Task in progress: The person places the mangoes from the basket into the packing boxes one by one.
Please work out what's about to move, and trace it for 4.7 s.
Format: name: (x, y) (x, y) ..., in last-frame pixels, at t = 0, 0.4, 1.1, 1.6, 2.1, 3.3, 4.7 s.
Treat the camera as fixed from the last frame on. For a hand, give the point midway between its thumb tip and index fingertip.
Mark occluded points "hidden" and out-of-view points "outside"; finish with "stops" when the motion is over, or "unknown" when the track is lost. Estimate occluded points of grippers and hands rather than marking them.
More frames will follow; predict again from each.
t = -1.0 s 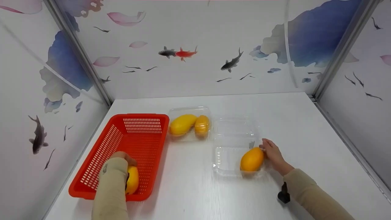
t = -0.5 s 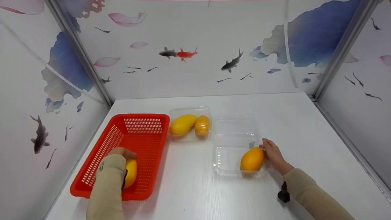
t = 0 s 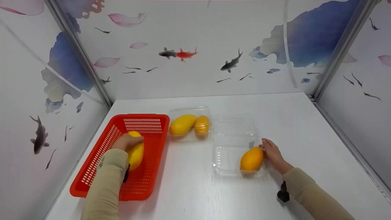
large yellow mango: (135, 151) (145, 137) (178, 129) (211, 134) (231, 145) (234, 154) (238, 155)
clear plastic clamshell box: (237, 153) (237, 153) (237, 153) (237, 153) (237, 153) (239, 153) (248, 151)
left hand: (142, 141) (152, 126) (187, 119) (220, 123) (240, 135) (243, 145) (222, 149)
right hand: (265, 140) (265, 140) (265, 139) (265, 139) (264, 140) (265, 140) (276, 126)

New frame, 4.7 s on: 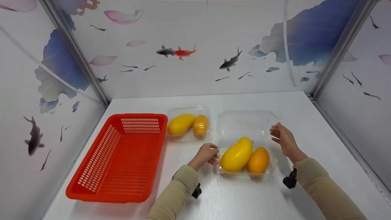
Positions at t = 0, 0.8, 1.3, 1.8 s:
clear plastic clamshell box: (247, 151) (247, 157) (245, 156) (240, 157)
left hand: (221, 149) (223, 169) (223, 166) (217, 165)
right hand: (275, 126) (276, 167) (273, 167) (269, 167)

